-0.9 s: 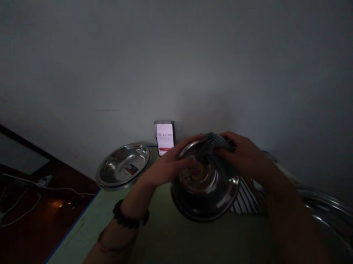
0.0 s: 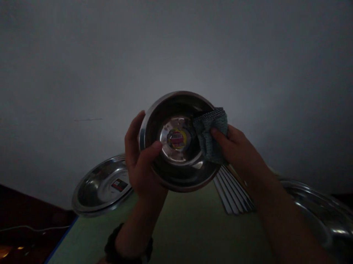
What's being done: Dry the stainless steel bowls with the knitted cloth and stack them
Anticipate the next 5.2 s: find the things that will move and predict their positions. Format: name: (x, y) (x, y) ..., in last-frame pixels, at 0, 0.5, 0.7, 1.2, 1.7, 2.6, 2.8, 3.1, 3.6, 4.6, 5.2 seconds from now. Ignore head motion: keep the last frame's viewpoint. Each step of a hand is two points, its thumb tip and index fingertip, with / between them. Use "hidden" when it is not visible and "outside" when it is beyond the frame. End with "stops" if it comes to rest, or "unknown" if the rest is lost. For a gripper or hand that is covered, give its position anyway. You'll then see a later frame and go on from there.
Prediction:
small stainless steel bowl: (181, 142) (184, 167) (183, 155) (181, 167) (180, 152) (181, 157) (185, 154) (183, 173) (180, 141) (186, 155) (190, 184)
green knitted cloth: (211, 134) (207, 144) (207, 140) (206, 150) (207, 141) (205, 140) (208, 139) (201, 150) (210, 140) (210, 145) (211, 160)
left hand: (161, 143)/(142, 110) (166, 144)/(169, 116) (162, 136)/(153, 108) (164, 155)/(167, 119) (166, 146)/(160, 114) (165, 143)/(163, 111) (172, 151)/(166, 113) (178, 161)/(185, 132) (171, 147)/(151, 105) (172, 145)/(165, 110) (181, 162)/(186, 139)
right hand: (212, 129)/(208, 133) (205, 138)/(203, 140) (208, 133)/(207, 137) (207, 141)/(206, 145) (207, 135)/(209, 140) (208, 133)/(213, 137) (212, 132)/(217, 137) (201, 143)/(201, 145) (213, 130)/(216, 137) (210, 135)/(214, 142) (205, 148)/(211, 152)

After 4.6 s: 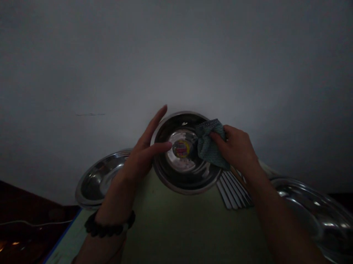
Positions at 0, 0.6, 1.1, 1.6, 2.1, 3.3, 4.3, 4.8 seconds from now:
small stainless steel bowl: (187, 153) (191, 181) (186, 140) (188, 165) (183, 144) (187, 144) (188, 187) (189, 164)
green knitted cloth: (211, 143) (211, 157) (212, 138) (208, 149) (209, 145) (215, 147) (212, 172) (208, 147)
left hand: (174, 142)/(167, 108) (182, 160)/(187, 136) (174, 139)/(161, 110) (182, 144)/(182, 124) (167, 129)/(164, 112) (174, 134)/(168, 114) (183, 158)/(190, 154) (174, 152)/(177, 154)
right hand: (211, 133)/(215, 140) (206, 146)/(212, 150) (217, 128)/(224, 135) (206, 141)/(212, 143) (212, 134)/(215, 136) (214, 136)/(219, 138) (204, 159)/(204, 160) (206, 139)/(209, 140)

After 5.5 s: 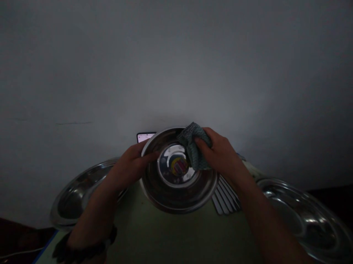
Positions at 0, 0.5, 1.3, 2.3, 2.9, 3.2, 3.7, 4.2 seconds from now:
small stainless steel bowl: (179, 170) (179, 176) (179, 176) (182, 157) (179, 154) (178, 151) (176, 145) hidden
green knitted cloth: (194, 144) (194, 147) (193, 147) (205, 134) (223, 132) (177, 143) (167, 157) (192, 145)
left hand: (163, 152)/(169, 142) (163, 157)/(170, 147) (163, 158)/(171, 146) (161, 140)/(168, 142) (172, 142)/(169, 135) unknown
right hand: (197, 139)/(193, 133) (195, 139)/(191, 138) (194, 138)/(191, 138) (212, 126)/(209, 133) (237, 111)/(206, 112) (184, 139)/(182, 129) (159, 169)/(150, 160) (183, 149)/(182, 137)

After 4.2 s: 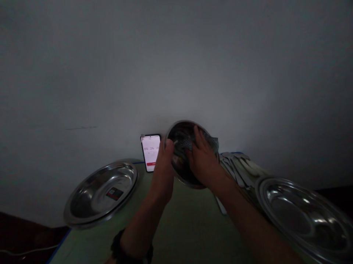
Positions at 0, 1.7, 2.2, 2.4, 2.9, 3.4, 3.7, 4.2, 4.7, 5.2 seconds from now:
small stainless steel bowl: hidden hidden (167, 147) (179, 154) (177, 152) (183, 159) (190, 169) (168, 188) (168, 189) (173, 155)
green knitted cloth: (196, 145) (181, 156) (185, 155) (196, 145) (172, 162) (192, 151) (213, 133) (175, 163) (175, 172) (209, 139)
right hand: (186, 150)/(186, 137) (162, 168)/(167, 150) (169, 173)/(167, 164) (177, 161)/(179, 146) (164, 199)/(153, 170) (193, 167)/(198, 172) (210, 143)/(212, 151) (183, 212)/(169, 163) (175, 153)/(171, 156) (199, 135)/(191, 138)

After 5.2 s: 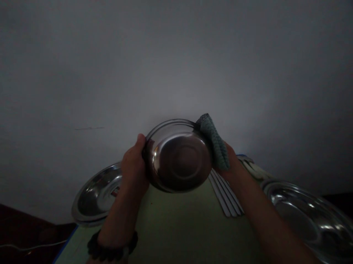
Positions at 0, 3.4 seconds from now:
small stainless steel bowl: (179, 155) (188, 160)
left hand: (145, 135)/(149, 149) (156, 139)/(159, 147)

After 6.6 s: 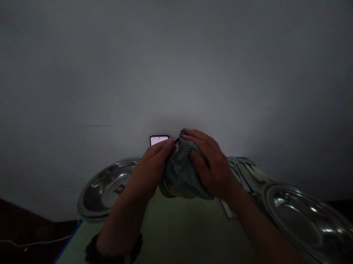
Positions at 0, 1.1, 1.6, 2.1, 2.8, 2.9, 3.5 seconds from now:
small stainless steel bowl: (181, 170) (187, 144) (185, 144) (182, 145) (184, 153) (183, 153) (190, 144)
green knitted cloth: (185, 166) (195, 154) (215, 144) (190, 154) (216, 143) (213, 143) (197, 145)
left hand: (175, 140)/(178, 147) (168, 136)/(179, 149) unknown
right hand: (191, 155)/(183, 137) (192, 154)/(201, 123) (215, 135)/(206, 140) (188, 157)/(196, 127) (218, 134)/(207, 131) (216, 135)/(206, 128) (188, 153)/(199, 124)

